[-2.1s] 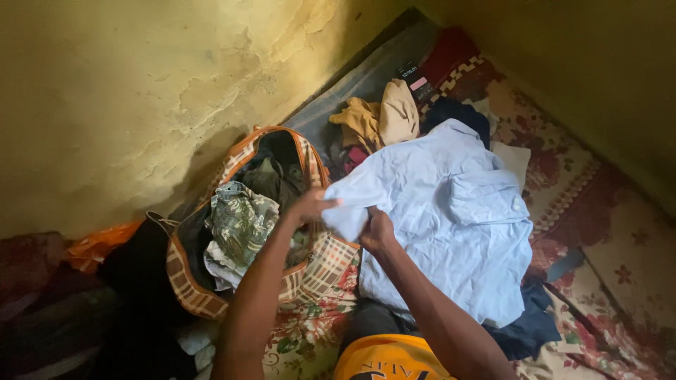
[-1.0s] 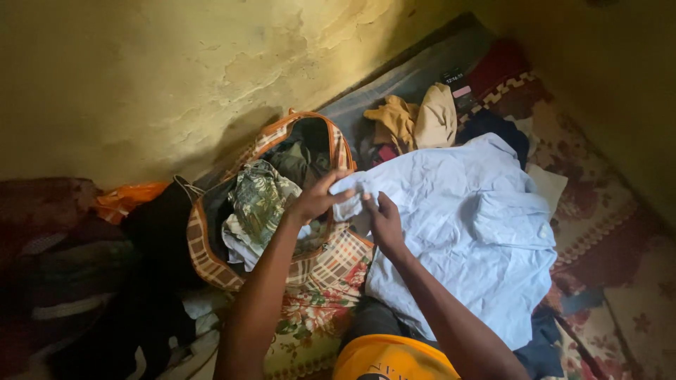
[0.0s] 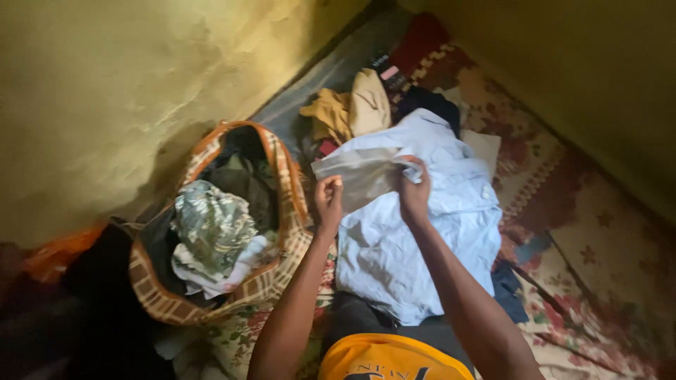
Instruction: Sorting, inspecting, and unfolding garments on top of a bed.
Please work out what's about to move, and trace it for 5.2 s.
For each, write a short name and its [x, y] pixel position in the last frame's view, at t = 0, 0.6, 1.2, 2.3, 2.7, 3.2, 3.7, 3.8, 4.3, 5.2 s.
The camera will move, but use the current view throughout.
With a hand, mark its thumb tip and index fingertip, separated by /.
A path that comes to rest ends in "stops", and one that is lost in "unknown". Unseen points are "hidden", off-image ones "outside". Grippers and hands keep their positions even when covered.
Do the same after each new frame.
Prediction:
light blue button-up shirt: [416, 216] [406, 209] [402, 208] [417, 211] [427, 209] [430, 201] [438, 208] [437, 210] [419, 208] [421, 209]
left hand: [344, 186]/[343, 179] [353, 165]/[333, 147] [397, 187]/[399, 177] [374, 173]/[378, 172] [368, 177]/[371, 179] [379, 181]/[372, 164] [381, 186]/[382, 160] [384, 189]/[385, 162] [492, 169]/[490, 155] [468, 186]/[462, 176]
right hand: [396, 170]/[397, 161] [472, 177]/[470, 176] [469, 193]/[466, 192] [382, 179]/[381, 174] [384, 200]/[390, 178] [409, 189]/[408, 169] [418, 185]/[417, 164] [431, 182]/[433, 170] [489, 196]/[493, 198] [479, 187]/[476, 186]

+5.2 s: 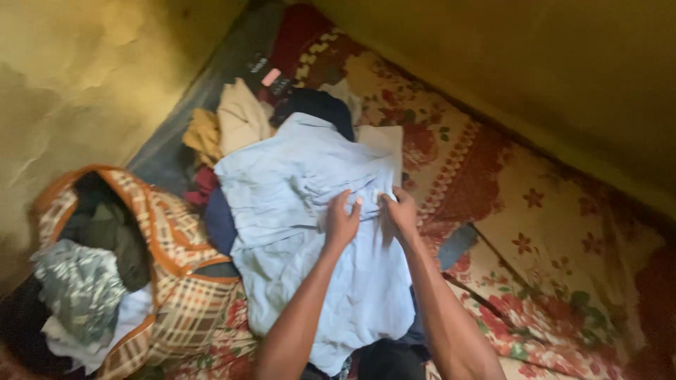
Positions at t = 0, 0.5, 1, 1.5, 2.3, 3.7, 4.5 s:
light blue button-up shirt: [317, 232] [303, 250] [286, 244] [291, 245] [286, 203] [290, 222] [254, 258]
left hand: [359, 199]/[352, 189] [320, 193]/[320, 201] [241, 201]/[245, 196] [249, 192]/[252, 184] [236, 135]/[236, 130] [288, 250]/[281, 246] [246, 281]/[234, 280]
right hand: [378, 195]/[380, 193] [321, 200]/[324, 189] [244, 228]/[246, 211] [298, 180]/[315, 185] [291, 128]/[303, 118] [297, 292]/[302, 279] [205, 378]/[210, 364]

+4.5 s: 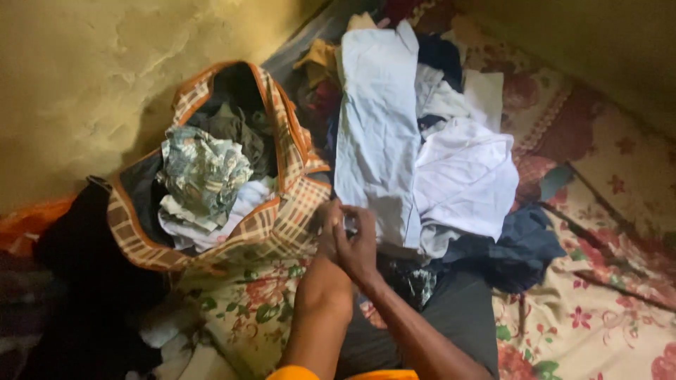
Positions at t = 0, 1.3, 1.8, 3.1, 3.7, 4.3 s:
light blue button-up shirt: [378, 137] [390, 144] [392, 139] [394, 135] [394, 129] [396, 115]
left hand: [341, 186]/[322, 191] [366, 200]/[354, 197] [357, 200]/[352, 198] [339, 208]/[345, 198] [341, 204]/[349, 194] [357, 158]/[351, 166]
right hand: [340, 218]/[346, 207] [413, 219]/[417, 221] [421, 217]/[421, 221] [444, 227]/[435, 213] [442, 226]/[426, 205] [440, 159]/[441, 168]

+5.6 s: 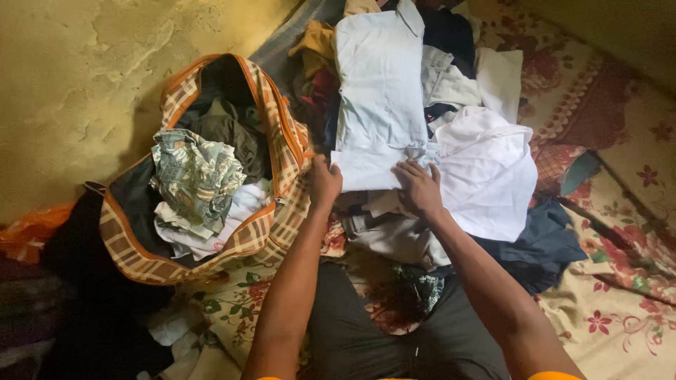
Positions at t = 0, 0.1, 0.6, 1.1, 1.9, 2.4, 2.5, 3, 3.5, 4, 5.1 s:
light blue button-up shirt: [380, 103] [379, 104] [384, 101] [380, 80] [369, 70] [376, 87] [383, 91] [425, 143] [448, 171] [444, 162] [444, 168]
left hand: [337, 166]/[322, 158] [359, 176]/[346, 155] [349, 187]/[352, 172] [340, 144]/[338, 136] [338, 128]/[321, 120] [339, 150]/[323, 138] [346, 159]/[333, 150] [396, 210]/[381, 195] [407, 236]/[402, 228] [446, 196]/[436, 178] [431, 226]/[433, 202]
right hand: [399, 193]/[393, 166] [401, 192]/[394, 169] [424, 184]/[415, 170] [435, 145]/[437, 130] [420, 105]/[431, 100] [411, 130]/[416, 125] [418, 138]/[422, 135] [472, 183]/[476, 180] [503, 219]/[504, 215] [464, 191]/[464, 168] [464, 224]/[462, 193]

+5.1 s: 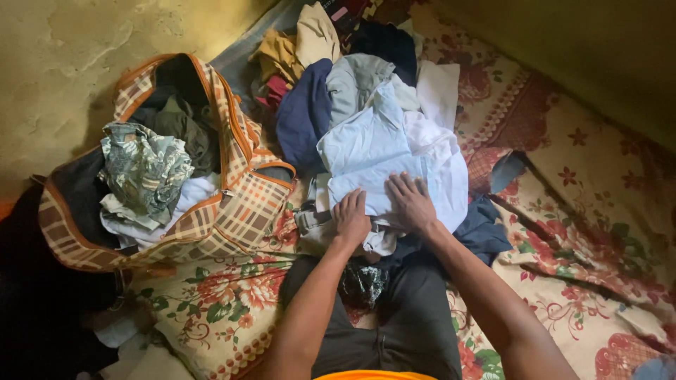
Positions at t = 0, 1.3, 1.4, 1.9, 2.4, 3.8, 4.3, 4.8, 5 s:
light blue button-up shirt: [373, 158] [362, 154] [362, 153] [365, 153] [365, 156] [362, 173] [355, 151] [384, 167] [388, 167]
left hand: [363, 214]/[364, 191] [324, 141]/[317, 145] [323, 146]/[317, 151] [357, 165]/[349, 146] [352, 171]/[342, 154] [342, 175]/[342, 169] [395, 154]/[388, 141] [405, 199]/[403, 176] [375, 189]/[373, 160]
right hand: [390, 211]/[388, 181] [389, 113]/[394, 108] [392, 111]/[397, 106] [382, 155]/[377, 135] [392, 126]/[399, 133] [381, 170]/[382, 154] [387, 163]/[370, 157] [424, 181]/[407, 184] [407, 174]/[433, 167]

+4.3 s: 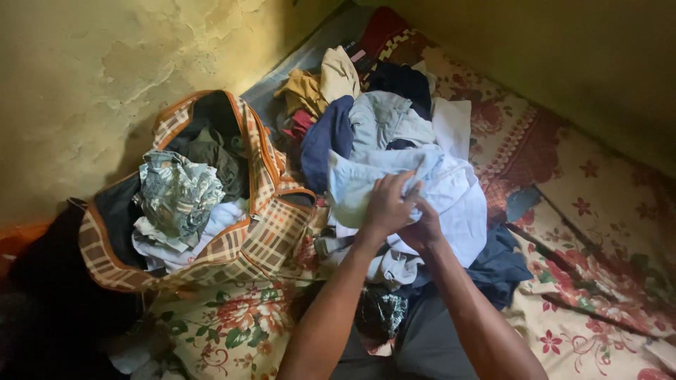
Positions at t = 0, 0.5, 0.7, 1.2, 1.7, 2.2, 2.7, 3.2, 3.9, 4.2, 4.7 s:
light blue button-up shirt: [380, 182] [405, 197] [410, 197] [411, 201] [408, 196] [409, 202] [408, 204] [413, 195] [415, 193] stops
left hand: [419, 185]/[411, 173] [427, 228]/[425, 206] [398, 218]/[396, 190] [399, 175]/[399, 162] [374, 194]/[363, 183] [379, 179]/[377, 170] [385, 161]/[382, 169] [382, 161]/[383, 157] [380, 155]/[376, 154] [384, 183]/[378, 176] [377, 194]/[380, 187]
right hand: [411, 194]/[393, 187] [445, 211]/[427, 214] [429, 204]/[453, 198] [410, 213]/[428, 191] [407, 190]/[414, 176] [388, 166]/[392, 166] [392, 173]/[388, 173] [393, 180]/[392, 180] [390, 181]/[391, 183] [390, 180]/[392, 181] [398, 172]/[392, 172]

